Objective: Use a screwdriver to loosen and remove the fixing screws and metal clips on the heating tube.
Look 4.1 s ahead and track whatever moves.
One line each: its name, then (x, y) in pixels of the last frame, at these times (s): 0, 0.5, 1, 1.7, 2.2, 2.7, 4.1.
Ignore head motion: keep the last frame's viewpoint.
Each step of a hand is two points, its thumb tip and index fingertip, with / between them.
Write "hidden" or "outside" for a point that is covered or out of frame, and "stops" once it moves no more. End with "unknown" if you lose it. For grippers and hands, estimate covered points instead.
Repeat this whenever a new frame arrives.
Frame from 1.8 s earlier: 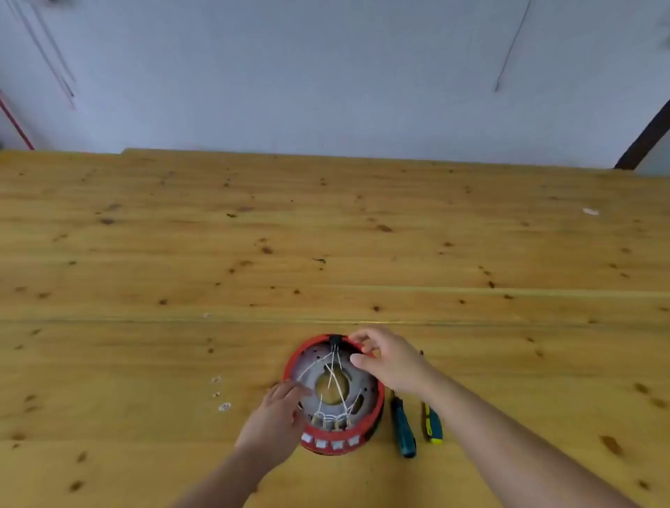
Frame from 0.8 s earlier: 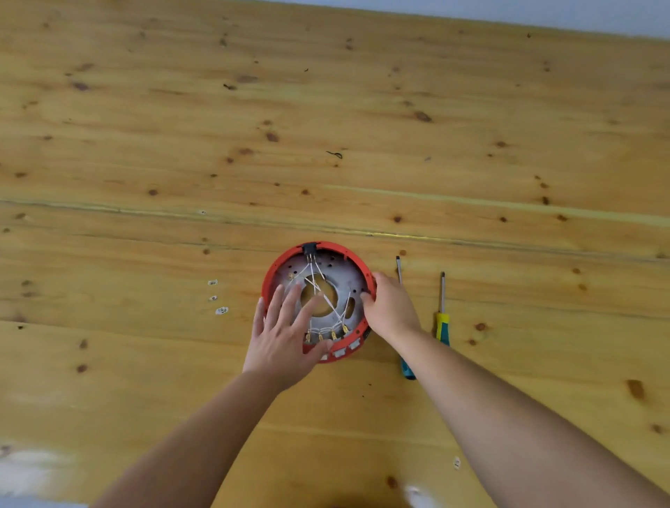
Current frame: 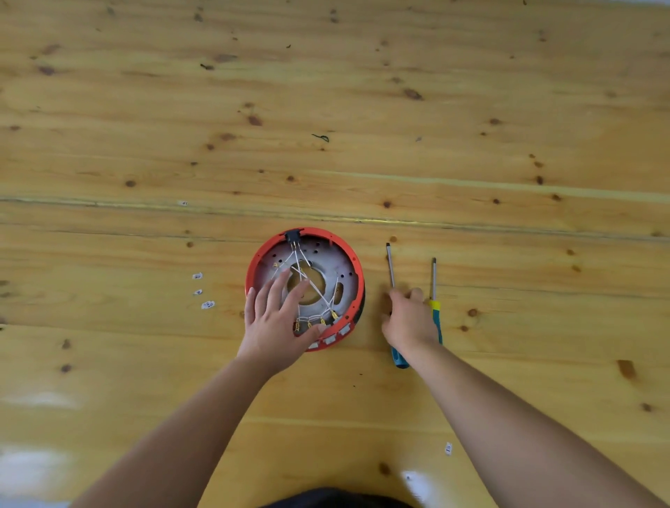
long teal and black screwdriver: (395, 309) (372, 295) (361, 312) (366, 283) (402, 272) (411, 267) (393, 283)
left hand: (320, 322)/(306, 280) (315, 267)/(320, 267) (281, 274)/(289, 273) (286, 293)/(291, 292) (331, 328)/(320, 292) (328, 321)/(326, 289) (326, 322)/(324, 289)
right hand: (390, 314)/(389, 291) (370, 301)/(364, 284) (365, 320)/(352, 303) (382, 274)/(410, 257) (411, 264)/(443, 245) (419, 256)/(451, 227) (401, 260)/(433, 245)

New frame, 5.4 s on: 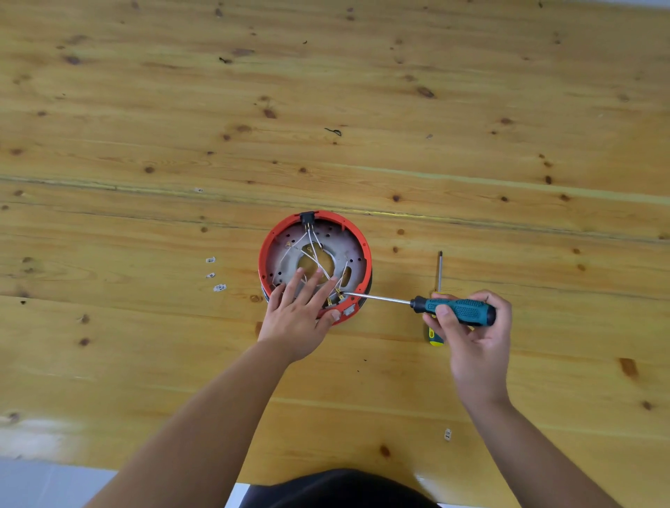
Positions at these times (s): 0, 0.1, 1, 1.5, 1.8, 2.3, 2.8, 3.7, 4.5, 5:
long teal and black screwdriver: (421, 305) (422, 302) (429, 254) (384, 294) (363, 315) stops
left hand: (334, 306)/(331, 274) (334, 306)/(331, 274) (334, 307)/(325, 273) (326, 315)/(321, 280) (326, 314)/(320, 280) (312, 296)/(310, 278) (311, 295)/(311, 277) (309, 285)/(308, 275) (321, 275)/(325, 282) (317, 274)/(325, 282)
right hand: (444, 309)/(468, 298) (449, 304)/(473, 293) (439, 264)/(463, 275) (386, 317)/(397, 309) (382, 278)/(389, 274) (332, 292)/(336, 293) (331, 292)/(336, 297) (323, 269)/(327, 280) (329, 271)/(330, 277) (333, 289)/(328, 291)

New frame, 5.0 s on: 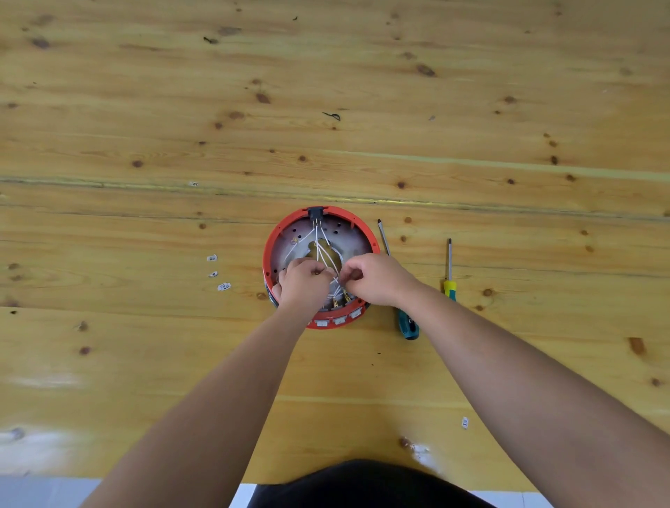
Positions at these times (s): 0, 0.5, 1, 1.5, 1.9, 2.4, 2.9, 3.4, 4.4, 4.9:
round red appliance base with metal plate: (321, 267) (321, 266) (321, 267) (322, 267) (322, 268) (322, 268) (323, 266) (314, 253) stops
long teal and black screwdriver: (404, 319) (404, 319) (404, 319) (406, 282) (388, 297) (391, 262) (429, 266) (421, 264) (420, 294) (426, 309)
left hand: (327, 269)/(336, 278) (317, 295)/(312, 256) (326, 297)/(312, 261) (324, 292)/(310, 253) (302, 244)/(306, 245) (299, 263)/(302, 270) (336, 313)/(331, 279) (339, 295)/(328, 272) (332, 293)/(325, 266) (332, 294)/(327, 268)
right hand: (344, 283)/(339, 286) (334, 283)/(335, 287) (377, 250)/(374, 248) (393, 291)/(402, 286) (386, 302)/(376, 290) (413, 241)/(420, 237) (441, 240)/(465, 219) (429, 236)/(455, 210) (420, 269)/(440, 241) (428, 287)/(451, 262)

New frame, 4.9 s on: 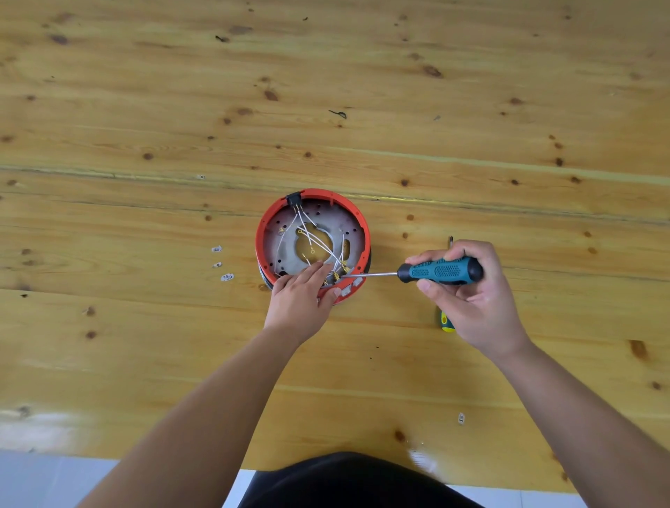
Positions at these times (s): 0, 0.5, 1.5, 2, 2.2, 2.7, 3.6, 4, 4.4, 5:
long teal and black screwdriver: (409, 272) (414, 280) (413, 298) (410, 287) (410, 287) (412, 286) (411, 303) (410, 299) (399, 311) (405, 306)
left hand: (332, 286)/(328, 261) (333, 286)/(328, 262) (333, 284)/(324, 259) (323, 290)/(318, 258) (324, 290)/(320, 262) (324, 291)/(320, 263) (317, 282)/(317, 261) (319, 282)/(317, 261) (319, 284)/(316, 261) (310, 293)/(310, 260)
right hand: (424, 277)/(447, 252) (439, 276)/(452, 268) (442, 305)/(433, 297) (442, 284)/(440, 283) (444, 286)/(441, 285) (444, 286)/(441, 284) (443, 308)/(438, 306) (443, 304)/(438, 299) (427, 325)/(425, 317) (440, 311)/(435, 310)

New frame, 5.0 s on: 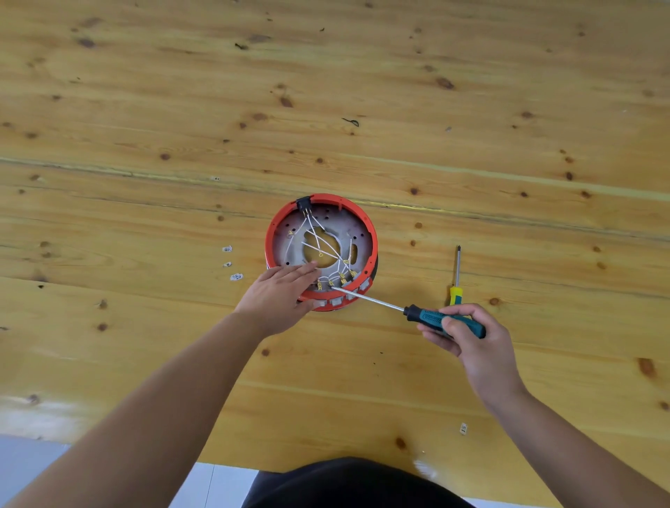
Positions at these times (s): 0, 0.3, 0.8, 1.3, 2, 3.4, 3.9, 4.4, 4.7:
long teal and black screwdriver: (411, 312) (415, 309) (421, 308) (422, 310) (420, 317) (413, 292) (405, 305) (418, 344) (418, 344)
white wire with ring terminals: hidden hidden hidden hidden hidden (334, 270) (333, 270) (354, 282) (360, 270)
left hand: (317, 296)/(318, 263) (330, 300)/(321, 271) (328, 293)/(320, 267) (326, 292)/(319, 267) (327, 291)/(320, 267) (331, 274)/(330, 278) (324, 276)/(328, 280) (345, 291)/(345, 293) (338, 279)/(338, 281)
right hand: (446, 319)/(440, 318) (447, 311)/(444, 311) (450, 307)/(447, 303) (449, 310)/(448, 306) (448, 323)/(445, 314) (402, 317)/(411, 300) (393, 315)/(415, 301) (356, 272)/(357, 281) (364, 268)/(360, 271)

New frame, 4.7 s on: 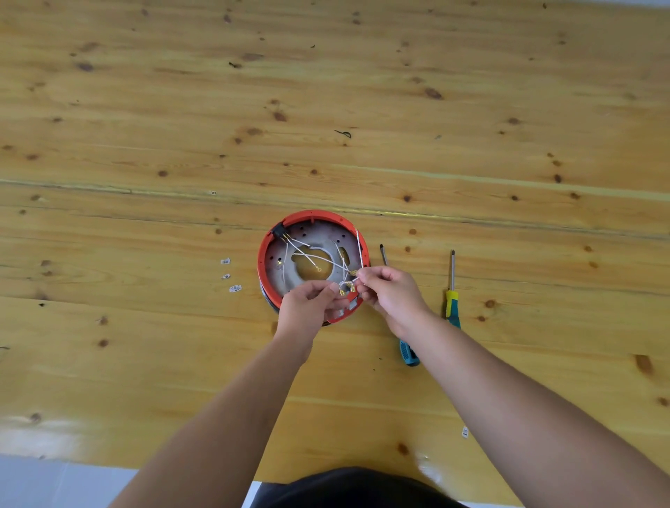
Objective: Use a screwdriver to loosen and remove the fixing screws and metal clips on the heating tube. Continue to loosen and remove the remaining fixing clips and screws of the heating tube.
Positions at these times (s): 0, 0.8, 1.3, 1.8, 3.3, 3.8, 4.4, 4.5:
round red appliance base with metal plate: (314, 267) (327, 299) (329, 304) (330, 300) (328, 297) stops
long teal and black screwdriver: (407, 351) (407, 351) (407, 351) (407, 351) (407, 351) (390, 305) (402, 308) (396, 319)
white wire with ring terminals: (355, 278) (358, 316) (403, 213) (372, 196) (373, 204) stops
left hand: (334, 287)/(335, 289) (319, 352)/(319, 341) (316, 263)/(318, 244) (326, 246)/(323, 233) (274, 298)/(292, 266) (309, 309)/(316, 286) (314, 284)/(315, 273) (311, 274)/(312, 267)
right hand: (360, 275)/(356, 278) (365, 303)/(368, 317) (410, 214)/(406, 216) (378, 198)/(376, 200) (375, 285)/(377, 264) (391, 315)/(408, 304) (392, 312)/(389, 298) (389, 320)/(379, 303)

